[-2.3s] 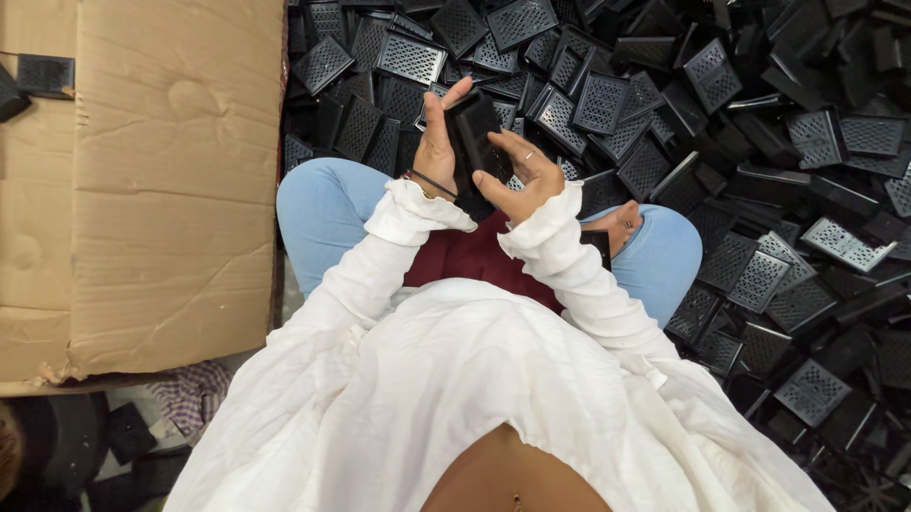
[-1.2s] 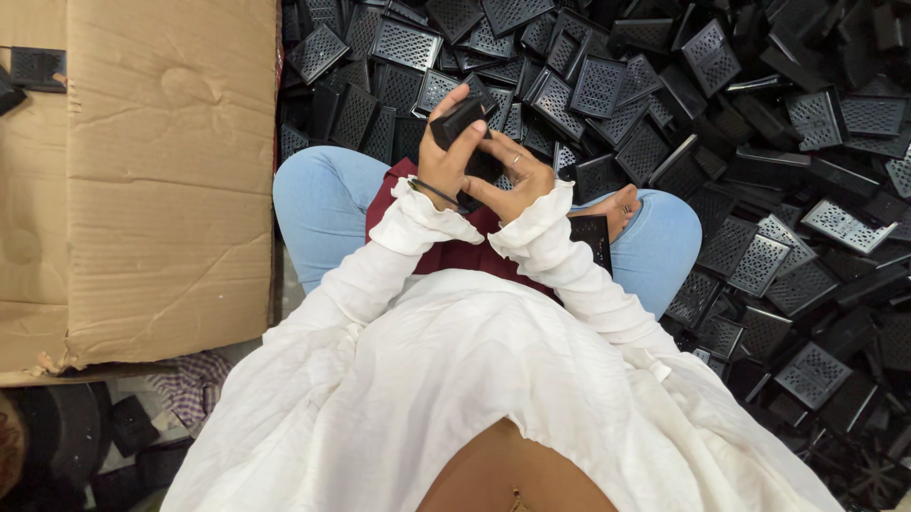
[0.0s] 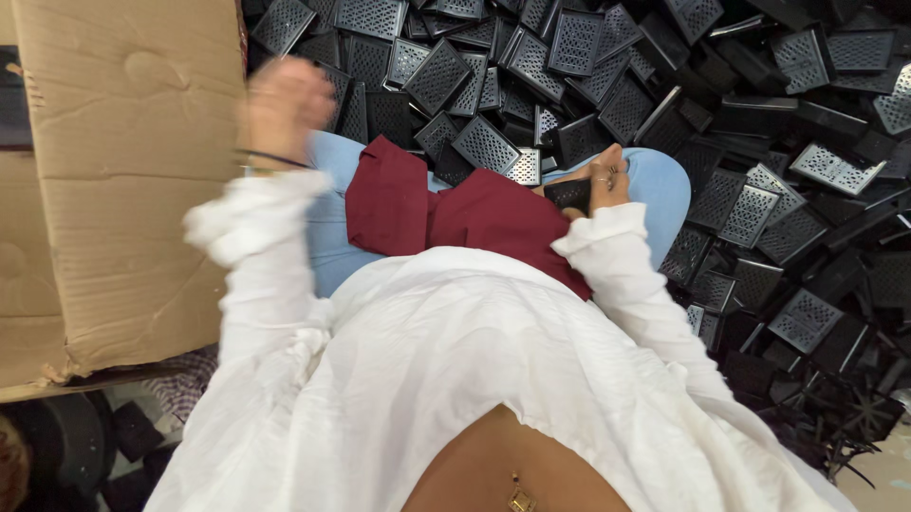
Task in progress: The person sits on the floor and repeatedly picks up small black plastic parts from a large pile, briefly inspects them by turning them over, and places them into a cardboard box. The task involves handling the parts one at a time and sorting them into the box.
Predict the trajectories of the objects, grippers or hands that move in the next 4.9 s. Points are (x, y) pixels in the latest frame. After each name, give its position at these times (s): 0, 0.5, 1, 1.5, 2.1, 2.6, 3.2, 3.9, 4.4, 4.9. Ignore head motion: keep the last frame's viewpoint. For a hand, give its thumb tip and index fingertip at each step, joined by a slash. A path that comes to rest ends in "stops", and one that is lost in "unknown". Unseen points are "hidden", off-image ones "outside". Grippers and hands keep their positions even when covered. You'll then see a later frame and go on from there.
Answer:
black plastic case half: (568, 196) (467, 136) (420, 146) (444, 93) (447, 80) (405, 102) hidden hidden hidden hidden
perforated black plastic part: (575, 43) (575, 43) (531, 70) (472, 77) (454, 83) (412, 107) hidden hidden hidden hidden
black plastic case half: hidden hidden hidden hidden hidden hidden (647, 32) (440, 143) (413, 132) (442, 107)
perforated black plastic part: hidden hidden hidden hidden hidden hidden hidden hidden (469, 41) (459, 100)
left hand: (299, 76)/(307, 77) (455, 100)/(462, 61) (424, 90)/(434, 87) (403, 39)/(455, 41) (472, 87)/(452, 40) (381, 67)/(355, 72) (282, 46)/(302, 62) (419, 113)/(450, 63) (366, 73)/(401, 78) (390, 64)/(443, 53)
right hand: (571, 209)/(597, 156) (504, 80)/(518, 69) (517, 107)/(528, 80) (465, 126)/(485, 76) (448, 151)/(465, 104) (488, 118)/(493, 99) (644, 72)/(654, 56) (449, 126)/(434, 126) (447, 57)/(481, 32) (442, 129)/(458, 82)

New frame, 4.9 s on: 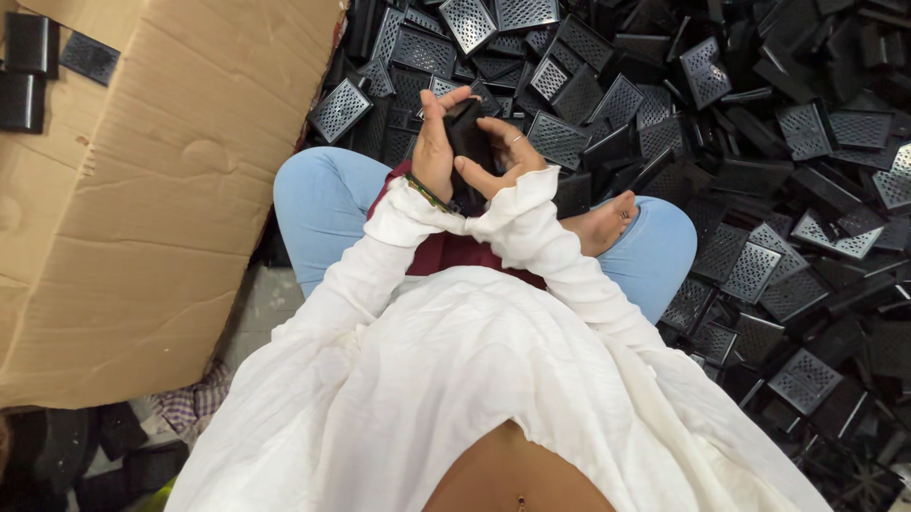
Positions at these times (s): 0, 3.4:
right hand: (459, 163)/(479, 121) (546, 167)/(561, 154)

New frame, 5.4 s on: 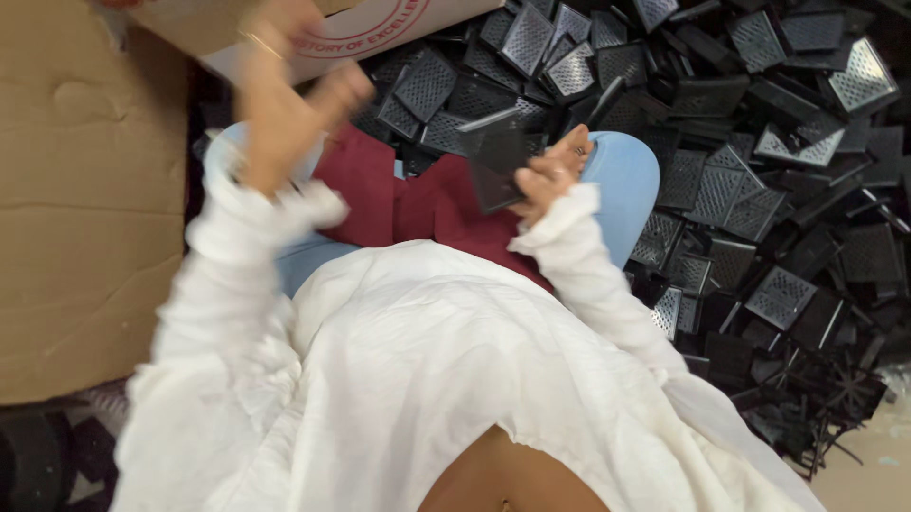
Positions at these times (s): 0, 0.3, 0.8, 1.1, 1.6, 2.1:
black plastic part: (503, 168) (449, 145) (761, 108) hidden hidden hidden
black plastic case half: hidden hidden hidden (563, 63) (558, 39) (410, 91)
perforated black plastic part: hidden hidden hidden (748, 37) (588, 28) (444, 85)
left hand: (361, 79)/(313, 30) (425, 125)/(408, 127) (570, 110)/(550, 62) (591, 131)/(583, 76) (580, 80)/(575, 48) (427, 91)/(422, 53)
right hand: (521, 177)/(530, 161) (437, 172)/(468, 118) (720, 125)/(772, 99) (727, 81)/(753, 47) (587, 53)/(586, 6) (427, 103)/(442, 51)

